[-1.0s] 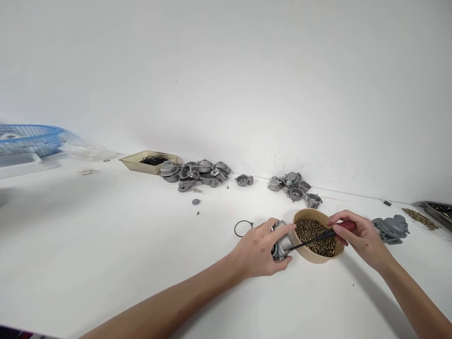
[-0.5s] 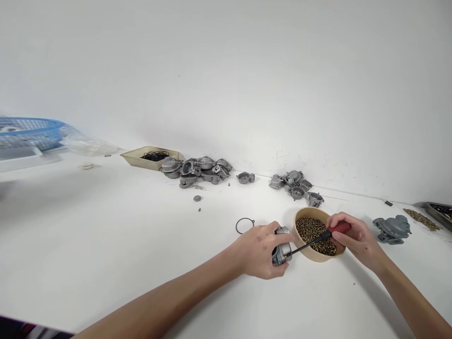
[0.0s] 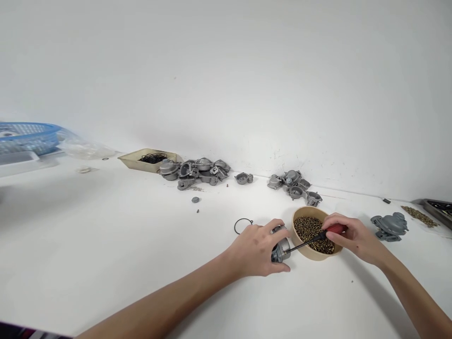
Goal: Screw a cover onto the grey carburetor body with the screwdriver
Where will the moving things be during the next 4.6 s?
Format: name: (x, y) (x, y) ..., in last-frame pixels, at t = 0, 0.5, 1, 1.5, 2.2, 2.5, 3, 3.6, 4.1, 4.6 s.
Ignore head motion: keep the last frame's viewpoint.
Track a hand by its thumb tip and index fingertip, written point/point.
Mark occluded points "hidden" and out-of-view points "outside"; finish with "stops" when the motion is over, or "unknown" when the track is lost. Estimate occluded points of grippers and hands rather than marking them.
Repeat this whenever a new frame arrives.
grey metal carburetor body: (280, 245) (274, 236) (273, 234) (272, 236) stops
red-handled screwdriver: (319, 237) (317, 227) (316, 225) (316, 226) (316, 228) (316, 228) (314, 230) (315, 231) stops
left hand: (287, 272)/(289, 238) (286, 246)/(278, 231) (284, 234)/(277, 229) (284, 235)/(277, 230) (282, 236)/(274, 228) (283, 237)/(273, 228) (282, 236)/(272, 225) (284, 239)/(273, 227) (283, 241)/(273, 228) (280, 237)/(272, 229)
right hand: (325, 230)/(325, 233) (328, 224)/(328, 224) (328, 222)/(326, 222) (328, 225)/(324, 222) (327, 227)/(323, 226) (327, 224)/(322, 227) (325, 223)/(320, 230) (325, 225)/(321, 232) (324, 226)/(321, 235) (321, 233)/(319, 239)

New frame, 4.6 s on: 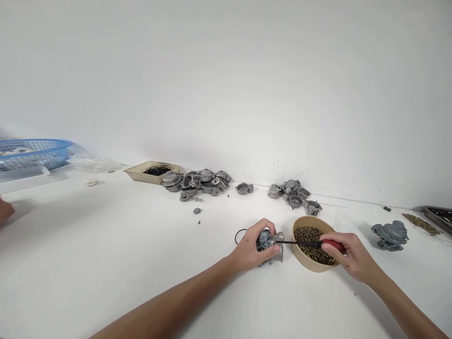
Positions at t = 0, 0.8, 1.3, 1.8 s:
grey metal carburetor body: (269, 246) (271, 245) (270, 247) (263, 230)
red-handled screwdriver: (314, 244) (319, 247) (317, 253) (323, 231)
left hand: (280, 247)/(272, 239) (281, 249)/(275, 242) (277, 256)/(276, 249) (272, 213)/(261, 218)
right hand: (321, 242)/(319, 249) (328, 249)/(327, 248) (325, 248)/(328, 259) (327, 232)/(329, 235)

